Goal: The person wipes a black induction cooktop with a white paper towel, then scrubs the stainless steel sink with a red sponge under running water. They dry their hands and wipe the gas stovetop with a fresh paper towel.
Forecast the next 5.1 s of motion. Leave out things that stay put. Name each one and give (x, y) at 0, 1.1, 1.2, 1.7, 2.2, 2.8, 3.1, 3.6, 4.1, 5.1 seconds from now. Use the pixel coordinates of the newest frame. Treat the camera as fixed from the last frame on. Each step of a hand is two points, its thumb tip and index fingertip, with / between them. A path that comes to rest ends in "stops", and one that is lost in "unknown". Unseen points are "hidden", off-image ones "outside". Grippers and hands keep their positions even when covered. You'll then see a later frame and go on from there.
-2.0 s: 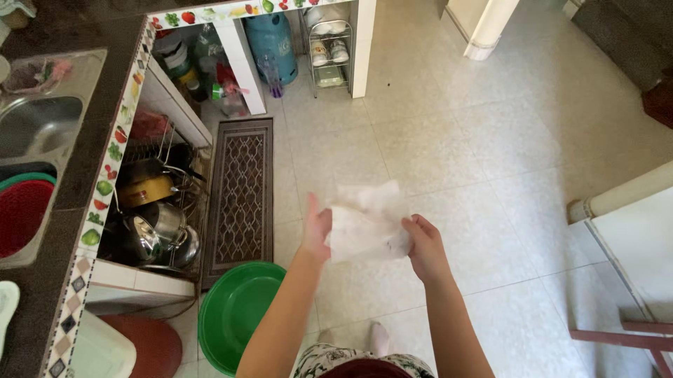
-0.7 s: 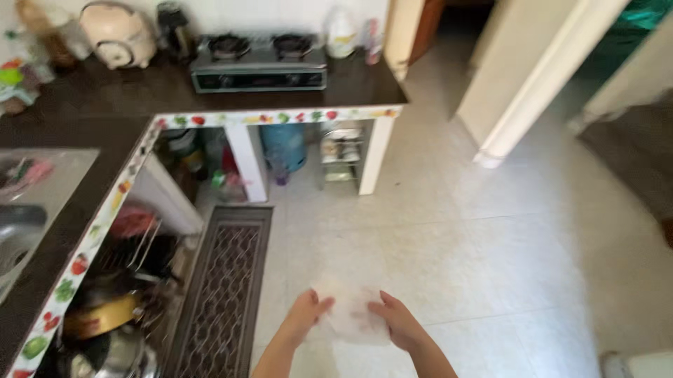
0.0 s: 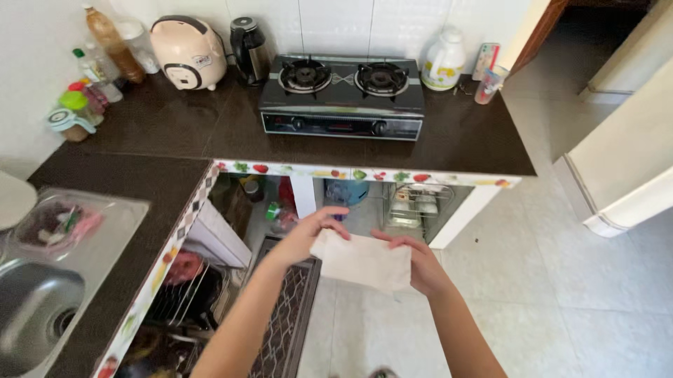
white paper towel: (363, 260) (409, 103) (407, 104) (410, 99) (306, 101) (414, 106) (322, 108) (270, 84) (315, 108) (336, 108)
left hand: (337, 242)/(348, 212) (309, 100)/(313, 102) (308, 96)/(312, 99) (284, 85)/(288, 87) (251, 89)/(256, 93) (245, 100)/(251, 105) (239, 108)/(245, 113) (226, 121)/(234, 125) (241, 114)/(249, 119) (244, 111)/(251, 116)
right hand: (398, 245)/(389, 246) (419, 92)/(418, 92) (409, 102)/(410, 99) (395, 110)/(408, 96) (286, 121)/(306, 96) (385, 117)/(409, 101) (302, 127)/(319, 104) (248, 100)/(265, 82) (299, 124)/(312, 105) (340, 117)/(334, 103)

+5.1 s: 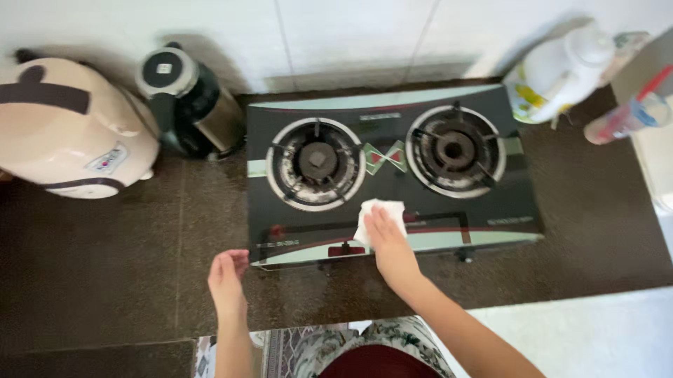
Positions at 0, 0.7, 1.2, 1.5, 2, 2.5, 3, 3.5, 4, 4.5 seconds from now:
white paper towel: (380, 222) (348, 236) (377, 227) (491, 225) (454, 238) (498, 129) (425, 98) (295, 112) (264, 141) (261, 252)
left hand: (224, 256)/(237, 254) (203, 277)/(222, 270) (213, 253)/(228, 249) (234, 245)/(247, 243) (301, 225)/(312, 226) (327, 222)/(333, 223) (278, 249)/(285, 248) (227, 283)/(238, 280) (204, 302)/(215, 297) (199, 297)/(212, 292)
right hand: (388, 237)/(374, 212) (352, 256)/(338, 233) (378, 239)/(375, 225) (470, 216)/(461, 215) (447, 259)/(443, 231) (499, 132)/(496, 130) (423, 100)/(421, 93) (294, 109)/(290, 107) (267, 141)/(265, 140) (264, 263)/(261, 258)

